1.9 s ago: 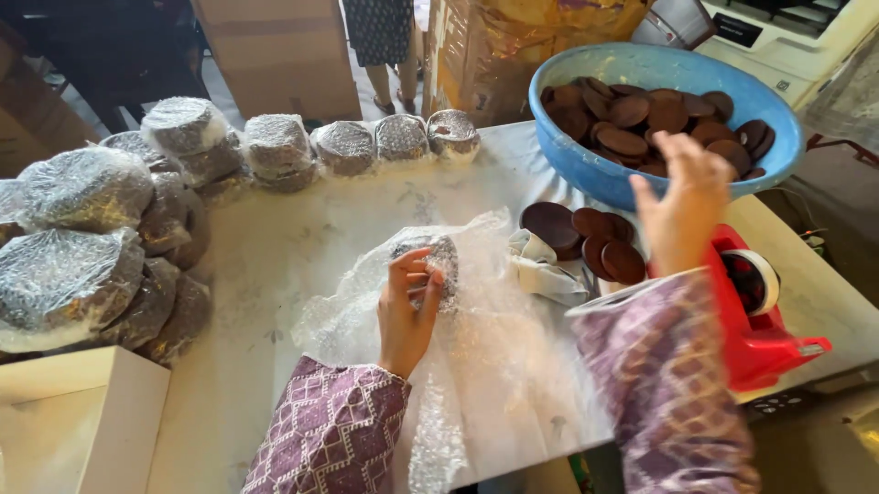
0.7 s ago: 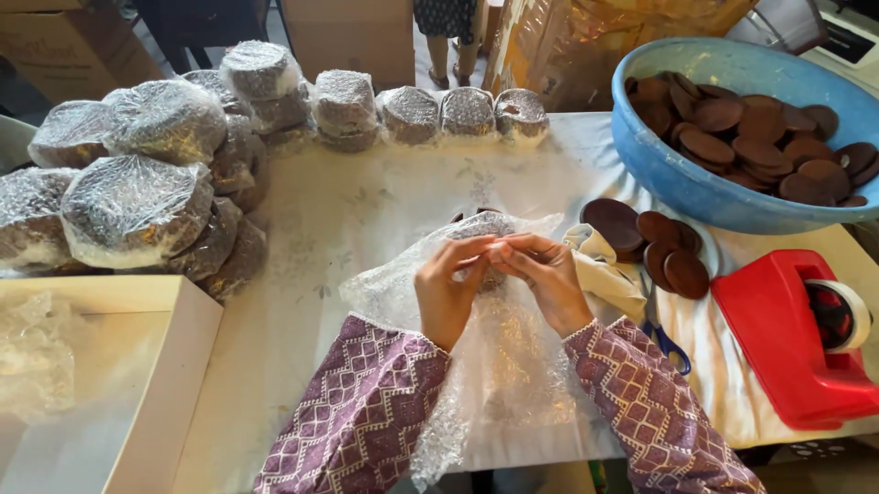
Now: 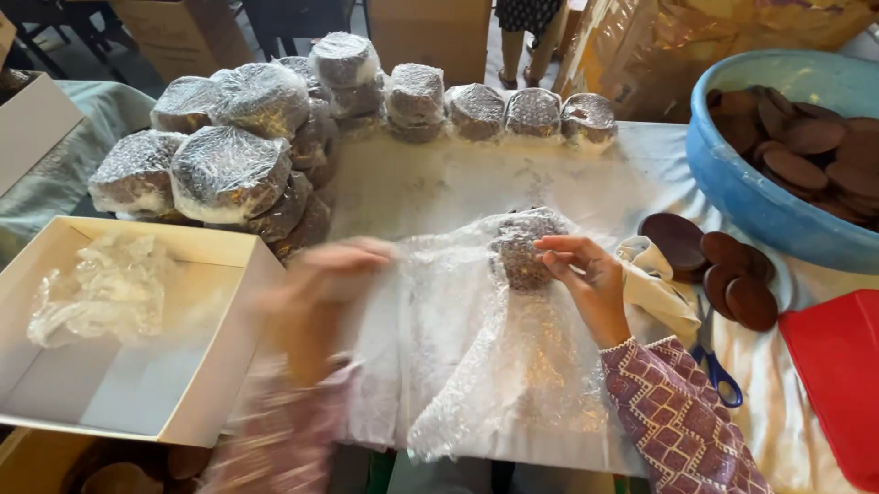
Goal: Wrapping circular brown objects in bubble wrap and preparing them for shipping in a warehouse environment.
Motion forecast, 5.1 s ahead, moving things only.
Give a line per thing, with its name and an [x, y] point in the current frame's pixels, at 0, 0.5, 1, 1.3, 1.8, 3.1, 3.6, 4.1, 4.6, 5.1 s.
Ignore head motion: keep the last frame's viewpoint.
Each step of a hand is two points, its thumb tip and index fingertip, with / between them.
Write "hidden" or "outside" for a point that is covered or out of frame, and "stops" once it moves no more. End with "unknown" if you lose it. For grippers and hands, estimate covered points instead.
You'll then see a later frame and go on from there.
round brown wooden coaster set in holder: [527, 250] [527, 250] [527, 250] [527, 250] [527, 250] [589, 236] [650, 221] [624, 233] [576, 253] [560, 275]
clear bubble wrap sheet: [497, 322] [497, 322] [497, 322] [497, 322] [492, 271] [456, 244] [497, 254] [477, 229] [498, 259] [516, 289]
left hand: [331, 273]/[358, 260] [38, 250]/[43, 249] [180, 225]/[139, 186] [495, 291]/[481, 217] [429, 172]/[437, 143] [495, 265]/[497, 203] [568, 275]/[521, 240] [539, 261]/[551, 212] [584, 343]/[582, 314] [537, 309]/[585, 245]
right hand: [552, 255]/[548, 241] [540, 261]/[536, 250] [542, 256]/[538, 247] [572, 239]/[574, 228] [568, 253]/[578, 246] [564, 271]/[612, 214] [610, 254]/[692, 201] [592, 275]/[674, 212] [565, 289]/[610, 227] [559, 300]/[581, 240]

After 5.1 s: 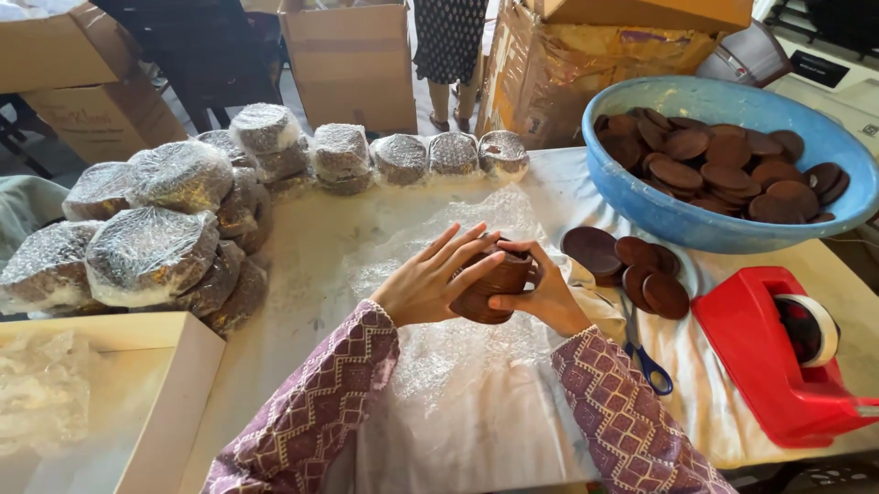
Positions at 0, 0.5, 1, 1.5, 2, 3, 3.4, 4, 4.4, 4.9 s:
round brown wooden coaster set in holder: [490, 281] [484, 278] [478, 261] stops
clear bubble wrap sheet: [453, 302] [453, 302] [453, 302] [453, 302] [453, 302] [462, 301] [460, 303] [463, 297] [468, 302] [472, 300]
left hand: [474, 316]/[500, 250] [477, 321]/[463, 222] [466, 256]/[442, 249] [461, 244]/[469, 259] [461, 263]/[463, 254] [415, 424]/[421, 374] [427, 402]/[421, 393] [396, 269]/[379, 240] [387, 272]/[379, 259] [400, 280]/[378, 262]
right hand: [492, 304]/[504, 248] [534, 271]/[500, 251] [511, 252]/[489, 260] [503, 248]/[492, 267] [503, 247]/[509, 274] [546, 250]/[562, 225] [541, 257]/[553, 223] [531, 252]/[546, 221] [533, 233]/[540, 233] [512, 210]/[513, 207]

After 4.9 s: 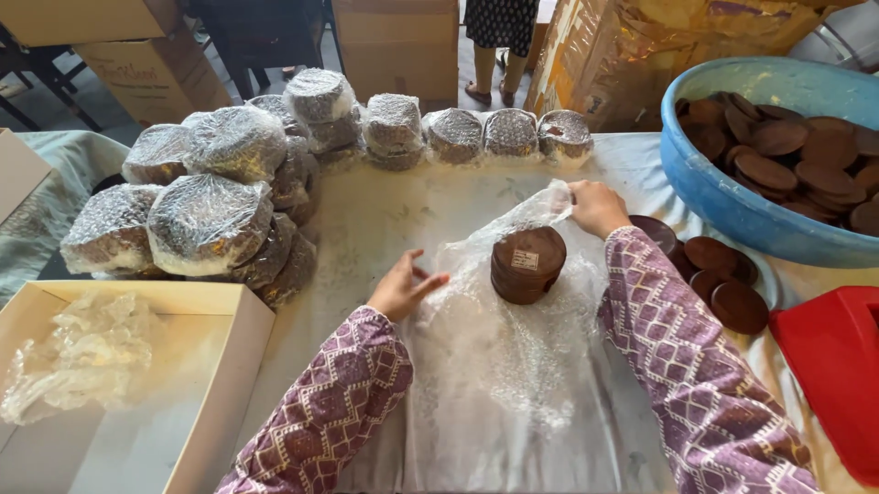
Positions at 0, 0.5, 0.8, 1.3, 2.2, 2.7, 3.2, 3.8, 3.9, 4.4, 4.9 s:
clear bubble wrap sheet: [519, 302] [516, 291] [515, 294] [517, 291] [525, 304] [516, 298] [499, 297] [503, 304] [498, 304] [515, 302] [529, 291]
left hand: [443, 275]/[419, 253] [434, 341]/[415, 307] [461, 275]/[431, 221] [461, 197]/[455, 163] [507, 239]/[518, 224] [471, 304]/[471, 278] [426, 364]/[424, 335] [393, 312]/[378, 315] [404, 321]/[383, 326] [438, 270]/[438, 276] [524, 225]/[519, 233]
right hand: [566, 205]/[567, 201] [515, 203]/[530, 189] [555, 210]/[563, 188] [556, 198]/[560, 189] [526, 262]/[534, 204] [511, 284]/[509, 239] [511, 279]/[506, 238] [513, 278]/[509, 238] [514, 279]/[510, 239] [513, 280]/[509, 239] [525, 292]/[524, 249]

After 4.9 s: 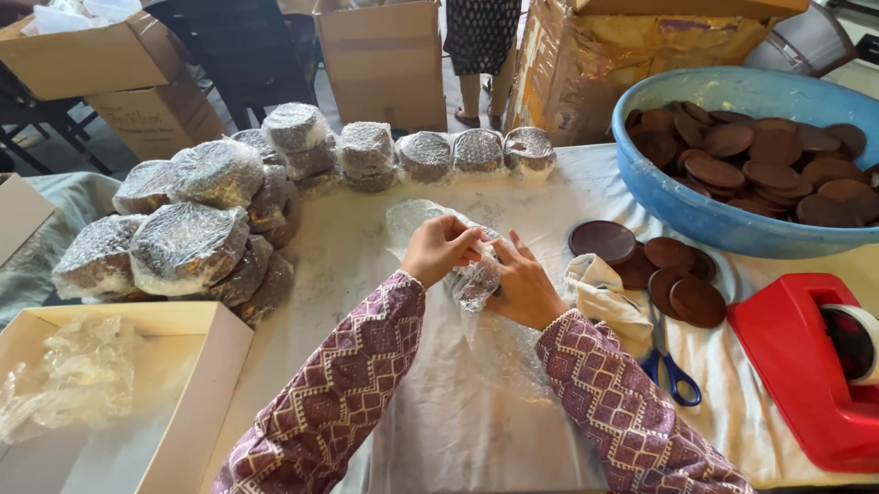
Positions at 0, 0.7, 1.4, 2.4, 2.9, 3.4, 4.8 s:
left hand: [476, 229]/[474, 238] [474, 229]/[464, 228] [400, 248]/[398, 230] [459, 262]/[454, 260] [466, 255]/[459, 256] [488, 254]/[478, 249] [477, 260]/[460, 254]
right hand: [484, 293]/[480, 253] [487, 251]/[503, 261] [505, 244]/[496, 256] [489, 297]/[476, 274] [473, 304]/[462, 289] [489, 309]/[494, 282] [525, 279]/[555, 265]

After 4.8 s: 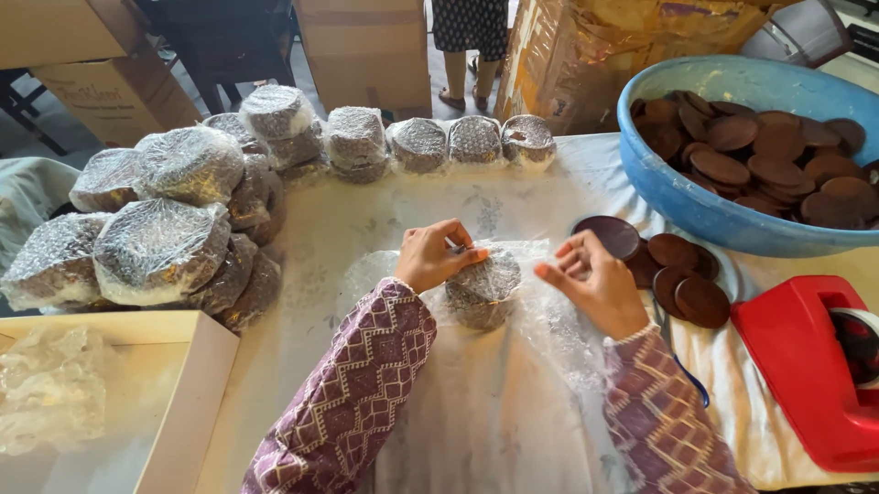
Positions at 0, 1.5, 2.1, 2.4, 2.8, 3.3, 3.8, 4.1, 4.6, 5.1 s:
clear bubble wrap sheet: [492, 291] [473, 286] [466, 283] [466, 283] [472, 284] [465, 288] [459, 290] [464, 288] [460, 286] [450, 286]
left hand: [486, 255]/[467, 247] [476, 242]/[464, 237] [476, 243]/[474, 239] [472, 237]/[468, 235] [438, 242]/[430, 235] [410, 284]/[409, 265] [493, 294]/[474, 240] [493, 295]/[471, 242] [490, 291]/[468, 241] [484, 290]/[465, 238]
right hand: [538, 275]/[566, 260] [494, 295]/[484, 261] [493, 294]/[483, 261] [493, 293]/[483, 261] [493, 294]/[483, 261] [492, 294]/[483, 261] [496, 288]/[492, 260] [558, 254]/[553, 243] [547, 258]/[526, 244] [508, 279]/[489, 254]

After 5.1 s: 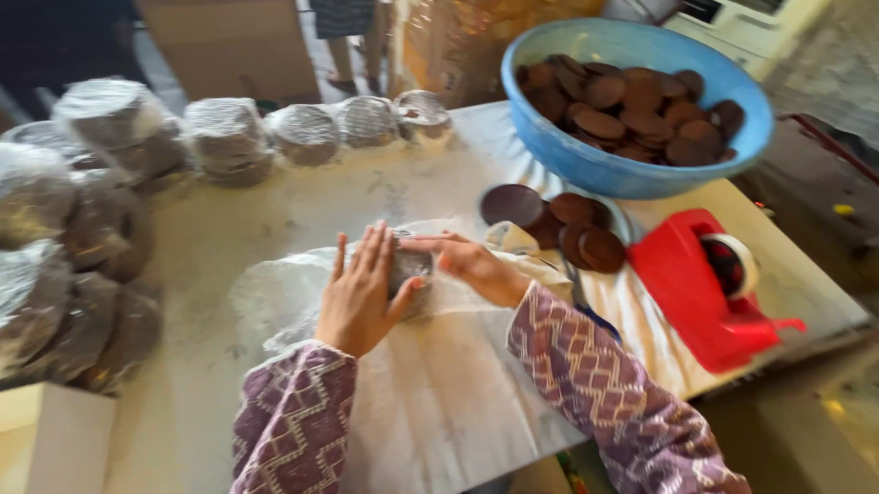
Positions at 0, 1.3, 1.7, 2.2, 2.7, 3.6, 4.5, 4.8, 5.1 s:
clear bubble wrap sheet: [378, 281] [391, 278] [393, 275] [396, 275] [398, 276] [366, 274] stops
strip of clear tape: hidden [777, 307] [799, 284] [807, 340] [790, 352] [383, 203] [391, 213] [385, 227] hidden
left hand: [415, 279]/[386, 227] [420, 274]/[391, 225] [418, 276]/[389, 226] [417, 273]/[389, 225] [421, 274]/[393, 223] [422, 270]/[359, 208] [422, 269]/[380, 216] stops
right hand: [438, 264]/[414, 241] [787, 307]/[779, 316] [814, 286]/[800, 290] [820, 348]/[834, 333] [793, 382]/[816, 368] [396, 217]/[398, 194] [403, 225]/[410, 198] [408, 217]/[396, 208] [416, 233]/[394, 220]

